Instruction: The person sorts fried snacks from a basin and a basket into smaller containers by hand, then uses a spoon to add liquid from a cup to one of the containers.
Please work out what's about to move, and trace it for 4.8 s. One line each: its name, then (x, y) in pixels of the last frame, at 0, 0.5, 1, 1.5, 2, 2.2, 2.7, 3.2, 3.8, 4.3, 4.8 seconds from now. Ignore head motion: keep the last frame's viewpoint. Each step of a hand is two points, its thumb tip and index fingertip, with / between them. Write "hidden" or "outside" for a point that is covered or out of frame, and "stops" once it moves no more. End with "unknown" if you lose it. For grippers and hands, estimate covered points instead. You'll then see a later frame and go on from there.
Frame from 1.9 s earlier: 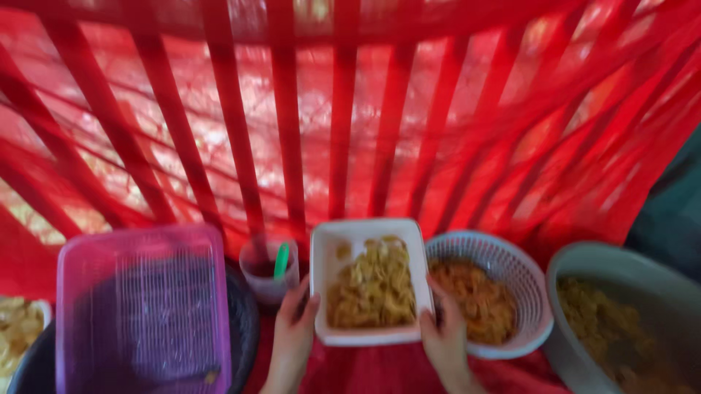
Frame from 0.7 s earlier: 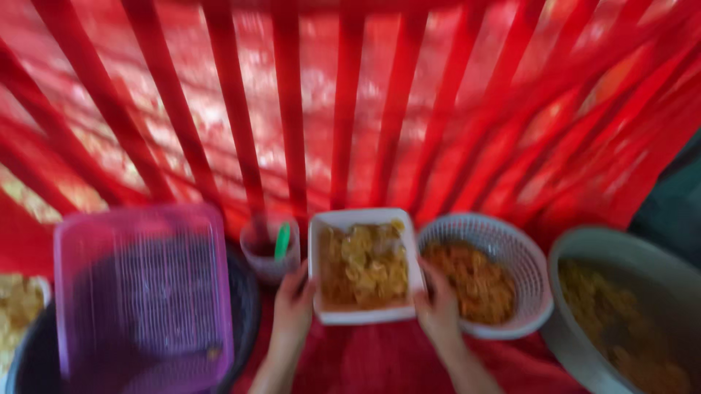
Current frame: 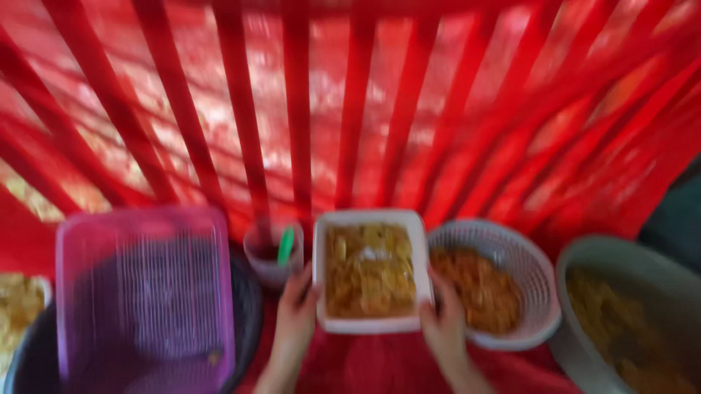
white square plastic cracker tub: (371, 271) (369, 281) (367, 279) (364, 290) (364, 278) (364, 276) (365, 279) (365, 286) (373, 275) stops
left hand: (317, 286)/(312, 267) (316, 296)/(315, 276) (314, 291)/(314, 274) (314, 297)/(312, 282) (311, 290)/(311, 271) (313, 285)/(311, 269) (314, 286)/(312, 270) (314, 294)/(314, 277) (317, 289)/(311, 265) stops
right hand: (429, 301)/(432, 271) (426, 310)/(426, 279) (424, 302)/(422, 274) (422, 310)/(420, 282) (423, 300)/(421, 272) (421, 297)/(420, 273) (420, 297)/(418, 271) (420, 302)/(419, 279) (428, 306)/(435, 276) stops

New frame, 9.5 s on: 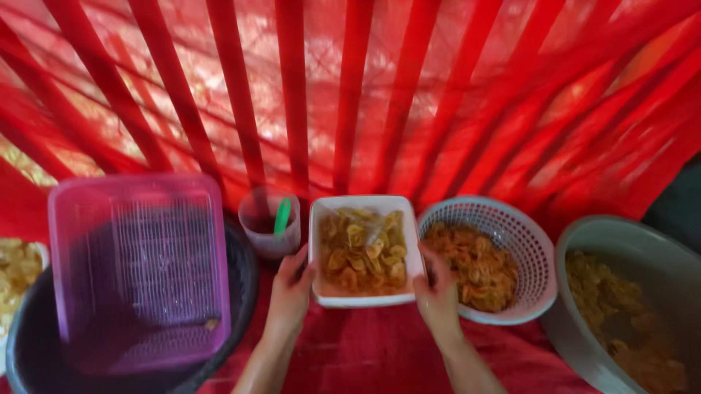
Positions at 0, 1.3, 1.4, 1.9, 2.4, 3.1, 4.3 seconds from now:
left hand: (314, 267)/(312, 247) (312, 283)/(311, 263) (313, 276)/(308, 254) (312, 270)/(308, 248) (311, 269)/(307, 248) (316, 275)/(310, 250) (316, 273)/(312, 250)

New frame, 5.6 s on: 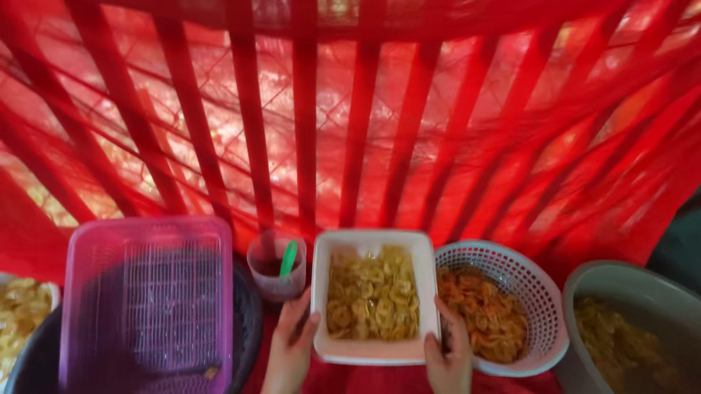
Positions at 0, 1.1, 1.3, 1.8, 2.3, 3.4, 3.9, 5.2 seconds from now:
right hand: (431, 330)/(437, 298) (425, 329)/(423, 301) (429, 334)/(436, 304) (427, 333)/(430, 300) (435, 336)/(438, 302) (427, 333)/(425, 302) stops

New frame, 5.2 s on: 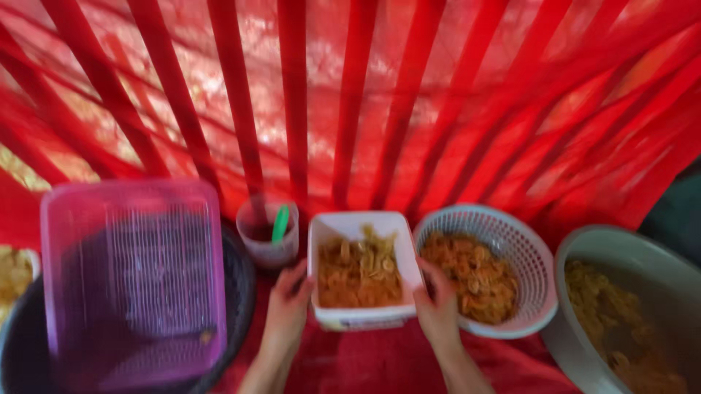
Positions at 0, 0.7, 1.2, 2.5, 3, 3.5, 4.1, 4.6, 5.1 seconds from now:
white square plastic cracker tub: (363, 269) (360, 265) (355, 255) (582, 193) (557, 208) (551, 215) (552, 215) (400, 245) (365, 256)
left hand: (311, 278)/(311, 262) (308, 275)/(308, 260) (303, 263)/(304, 248) (412, 256)/(395, 233) (417, 253)/(416, 242) (413, 248)/(412, 242) (413, 259)/(412, 252) (331, 263)/(328, 238) (315, 257)/(307, 238)
right hand: (419, 287)/(418, 263) (418, 287)/(415, 261) (416, 274)/(414, 249) (622, 228)/(657, 185) (559, 254)/(548, 230) (564, 275)/(544, 252) (566, 269)/(549, 246) (457, 262)/(471, 221) (407, 262)/(424, 231)

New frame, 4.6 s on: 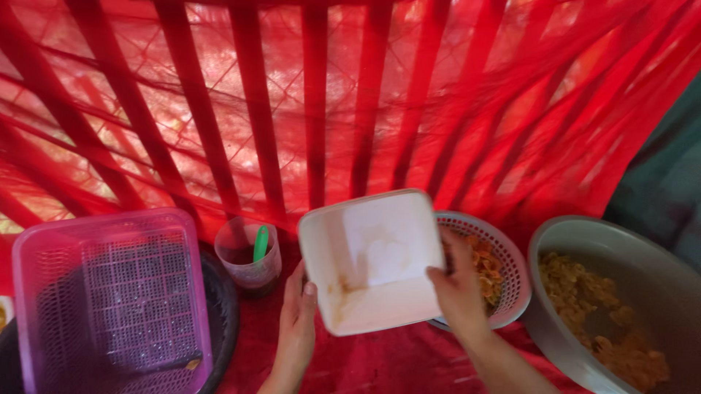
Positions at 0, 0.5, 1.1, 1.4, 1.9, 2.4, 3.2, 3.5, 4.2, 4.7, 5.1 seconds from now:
white square plastic cracker tub: (375, 262) (345, 276) (335, 268) stops
handful of fried banana chips: hidden hidden hidden hidden hidden (561, 325) (559, 242) (400, 219) (332, 284) stops
left hand: (311, 286)/(306, 262) (296, 283)/(287, 265) (290, 270)/(281, 259) (289, 275)/(283, 262) stops
right hand: (429, 272)/(437, 232) (385, 277)/(398, 247) (581, 281)/(593, 268) (563, 328)/(572, 318) (529, 305)/(544, 288) (528, 302)/(538, 286) (553, 236)/(548, 221) (395, 225)/(390, 203) (529, 228)/(540, 215) (522, 291)/(517, 258) (514, 296)/(516, 275)

